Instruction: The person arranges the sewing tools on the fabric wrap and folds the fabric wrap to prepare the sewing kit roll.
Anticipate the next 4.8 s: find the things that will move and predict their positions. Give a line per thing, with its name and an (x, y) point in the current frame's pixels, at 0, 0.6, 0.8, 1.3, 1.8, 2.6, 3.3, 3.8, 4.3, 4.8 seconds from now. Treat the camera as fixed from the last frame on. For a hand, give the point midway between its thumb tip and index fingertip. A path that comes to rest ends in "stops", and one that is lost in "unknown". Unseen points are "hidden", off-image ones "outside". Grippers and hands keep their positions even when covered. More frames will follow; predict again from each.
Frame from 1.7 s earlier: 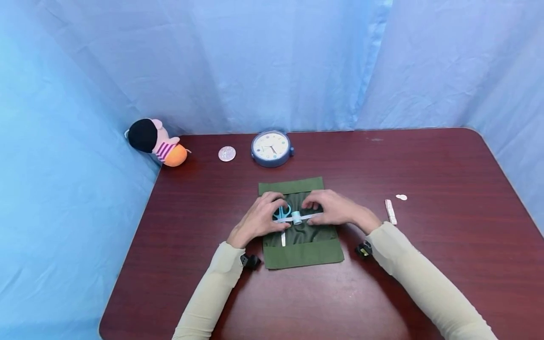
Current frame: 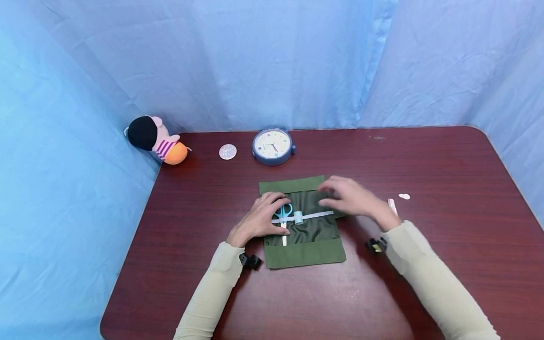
pale pink needle case: (393, 207) (393, 207) (394, 211) (393, 212) (393, 209) (319, 193) (307, 204) (307, 208) (307, 210) (309, 215)
left hand: (295, 216) (288, 214) (282, 215) (277, 227) unknown
right hand: (323, 198) (392, 198) (393, 203) (392, 208) (396, 202) (324, 185) (310, 194) (308, 199) (309, 201) (309, 207)

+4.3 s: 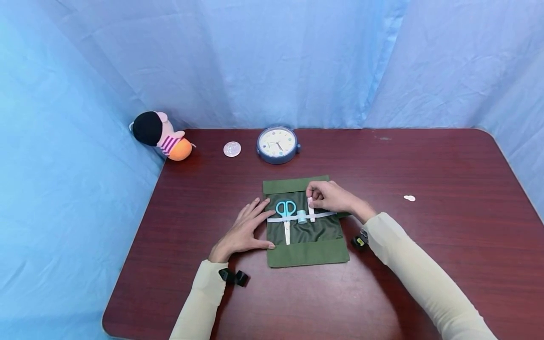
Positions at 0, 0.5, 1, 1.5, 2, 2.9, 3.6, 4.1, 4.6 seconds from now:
small white needle threader: (410, 198) (410, 198) (410, 198) (410, 198) (410, 198) (410, 197) (409, 192) (387, 181) (355, 180)
right hand: (313, 200) (313, 206) (316, 204) (380, 172) (412, 185) (412, 199) (413, 191) (390, 179) (358, 178)

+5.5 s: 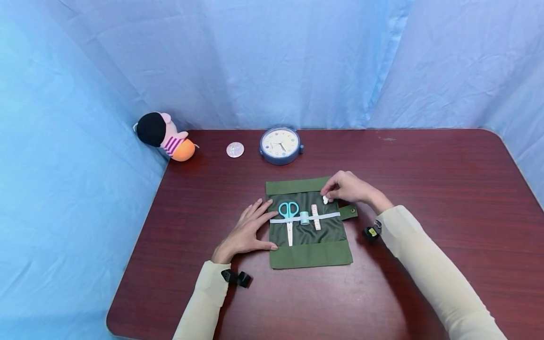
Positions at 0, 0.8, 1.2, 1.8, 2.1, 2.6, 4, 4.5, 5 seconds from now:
green fabric tool wrap: (309, 223) (309, 223) (309, 223) (309, 223) (309, 223) (309, 223) (310, 226) (316, 226) (325, 226)
pale pink needle case: (316, 217) (316, 217) (316, 217) (316, 217) (316, 217) (316, 217) (319, 218) (324, 214) (329, 212)
small white needle threader: (326, 199) (323, 210) (322, 211) (323, 212) (324, 212) (324, 212) (325, 212) (326, 206) (327, 203)
light blue thread spool: (304, 218) (304, 218) (304, 218) (304, 218) (304, 218) (304, 218) (308, 220) (315, 220) (325, 221)
teal-handled scissors: (290, 220) (290, 220) (290, 220) (290, 220) (290, 220) (290, 220) (293, 225) (301, 229) (318, 235)
right hand: (327, 195) (325, 207) (324, 209) (326, 204) (332, 201) (342, 235) (347, 269) (362, 251) (371, 230)

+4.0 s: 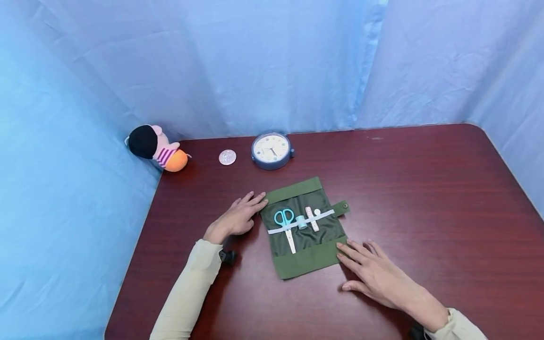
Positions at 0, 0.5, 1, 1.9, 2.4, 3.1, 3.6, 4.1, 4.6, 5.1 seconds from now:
green fabric tool wrap: (303, 228) (310, 227) (318, 227) (328, 226) (328, 226) (328, 223) stops
pale pink needle case: (312, 219) (316, 215) (321, 213) stops
light blue thread spool: (302, 222) (308, 221) (318, 222) (323, 222) stops
teal-handled scissors: (286, 228) (295, 231) (312, 236) (325, 239) (325, 238) (325, 238) (325, 238) (317, 232) stops
left hand: (265, 208) (265, 222) (271, 243) (285, 270) (291, 265) (292, 255) (290, 245) (291, 239) stops
right hand: (341, 267) (355, 250) (363, 228) (362, 209) (363, 254) (369, 251) (368, 246) (367, 239) stops

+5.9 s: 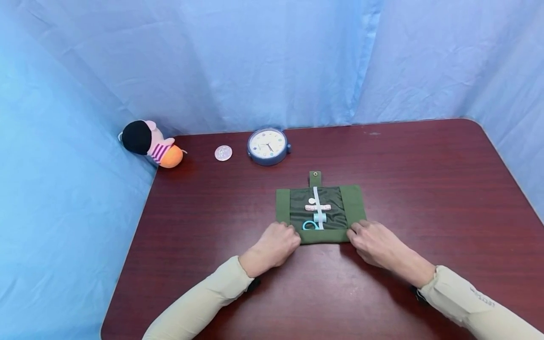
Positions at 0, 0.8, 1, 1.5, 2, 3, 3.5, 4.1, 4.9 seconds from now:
pale pink needle case: (318, 207) (315, 209) (314, 212) (312, 217) hidden hidden hidden hidden hidden
small white needle threader: (312, 201) (309, 203) (308, 206) (307, 212) hidden hidden hidden hidden hidden
left hand: (294, 241) (286, 236) (284, 235) (283, 226) (282, 213) (284, 205) (288, 202) (303, 214) unknown
right hand: (359, 239) (356, 231) (355, 229) (350, 215) (346, 202) (345, 199) (343, 197) (334, 206) (323, 220)

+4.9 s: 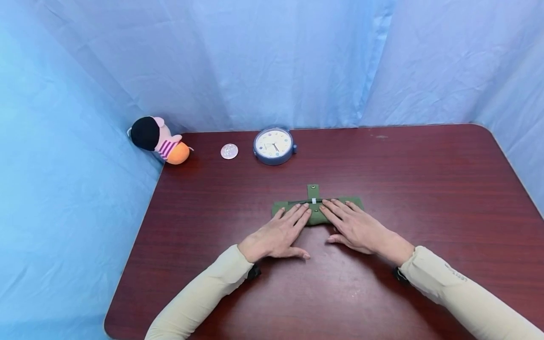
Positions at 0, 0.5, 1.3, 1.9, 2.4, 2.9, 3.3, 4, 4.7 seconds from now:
right hand: (327, 221) (327, 219) (317, 189) (318, 189) (318, 199) (319, 207) (319, 209) (320, 219) (320, 218)

